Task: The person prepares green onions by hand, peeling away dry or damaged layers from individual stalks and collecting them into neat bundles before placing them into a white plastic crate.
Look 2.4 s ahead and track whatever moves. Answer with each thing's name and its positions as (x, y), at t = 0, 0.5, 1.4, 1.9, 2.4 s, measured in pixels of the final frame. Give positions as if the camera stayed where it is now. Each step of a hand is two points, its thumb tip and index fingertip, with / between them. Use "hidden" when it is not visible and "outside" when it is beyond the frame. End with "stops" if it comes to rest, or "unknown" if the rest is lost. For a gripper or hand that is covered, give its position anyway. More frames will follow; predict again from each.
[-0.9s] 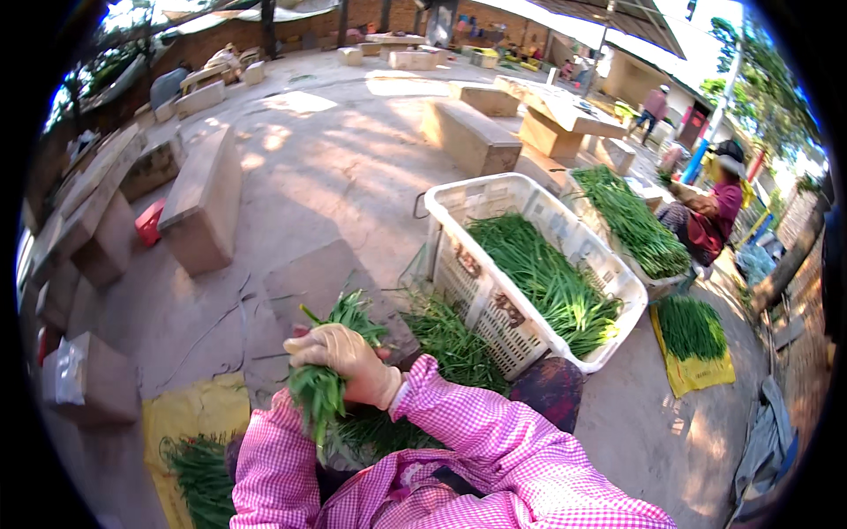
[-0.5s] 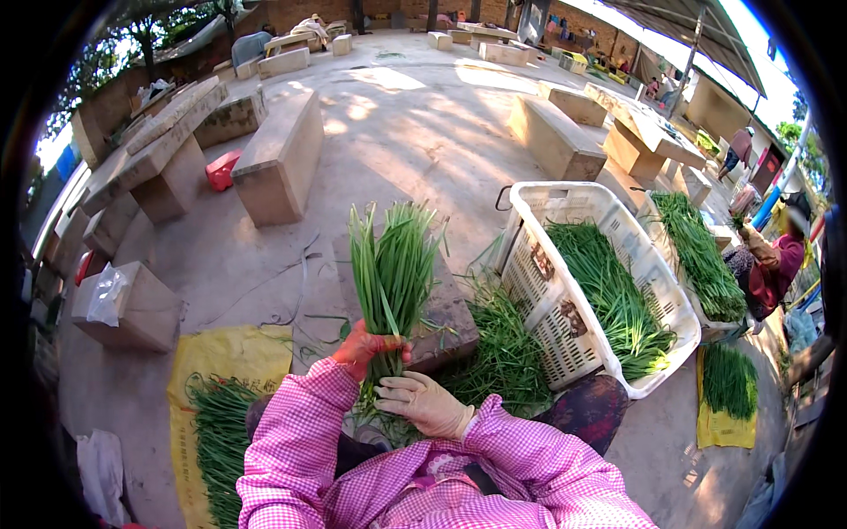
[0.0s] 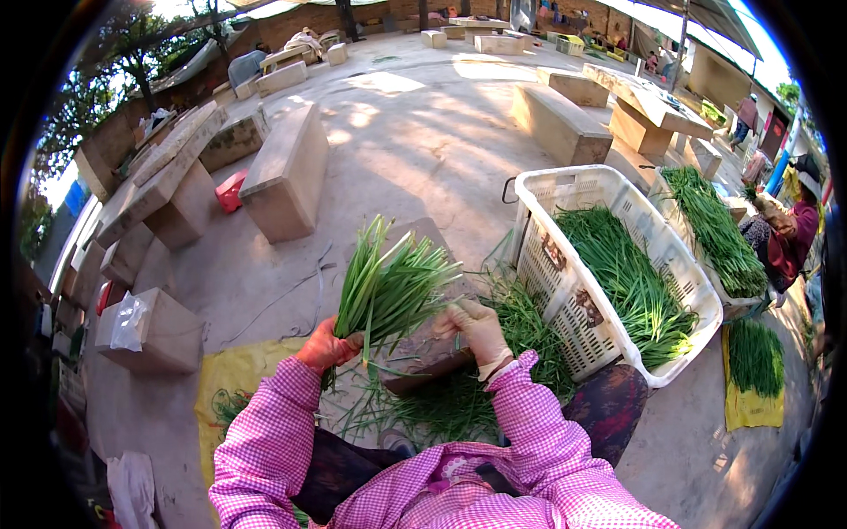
bunch of green onions: (380, 298) (394, 301) (385, 315) (403, 344) (400, 355)
left hand: (366, 333)/(364, 328) (376, 326)/(366, 316) (367, 349)/(363, 312) (379, 367)/(381, 336) (370, 351)/(382, 343)
right hand: (455, 303)/(445, 311) (425, 309)/(438, 297) (508, 299)/(509, 296) (465, 317)/(474, 318) (479, 284)/(477, 263)

